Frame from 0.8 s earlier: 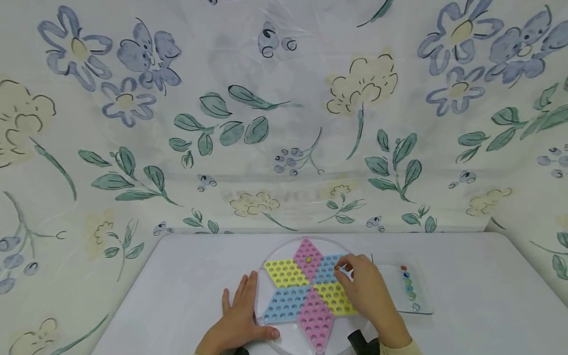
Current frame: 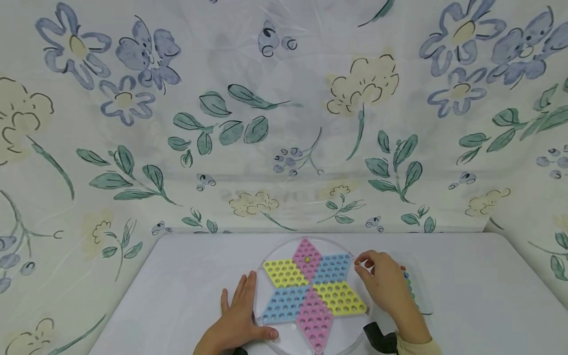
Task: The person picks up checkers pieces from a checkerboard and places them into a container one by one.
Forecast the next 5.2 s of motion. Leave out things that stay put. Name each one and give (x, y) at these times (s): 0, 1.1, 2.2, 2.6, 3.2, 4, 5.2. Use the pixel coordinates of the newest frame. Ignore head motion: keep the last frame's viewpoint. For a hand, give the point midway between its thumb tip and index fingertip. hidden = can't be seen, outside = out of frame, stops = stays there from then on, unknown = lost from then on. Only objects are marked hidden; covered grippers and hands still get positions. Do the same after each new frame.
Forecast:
red glass marble: (357, 263) (376, 263) (396, 283) (403, 291) stops
right hand: (341, 263) (359, 263) (353, 260) (330, 264) (311, 267) (300, 260) (292, 257)

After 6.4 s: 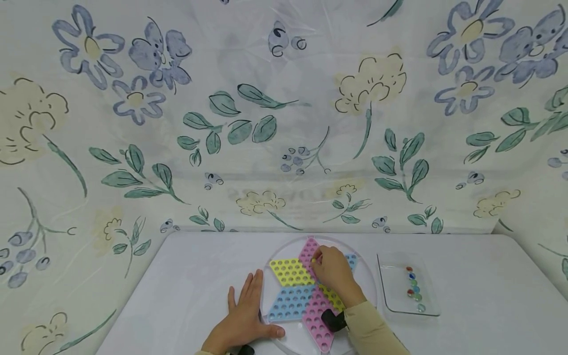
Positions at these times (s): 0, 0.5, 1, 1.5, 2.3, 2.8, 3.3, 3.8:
yellow glass marble: (313, 260) (316, 262) (320, 267) (326, 270) (340, 272) (356, 275) (378, 274) (393, 279)
right hand: (298, 261) (301, 261) (304, 267) (310, 270) (323, 270) (339, 273) (362, 273) (375, 279)

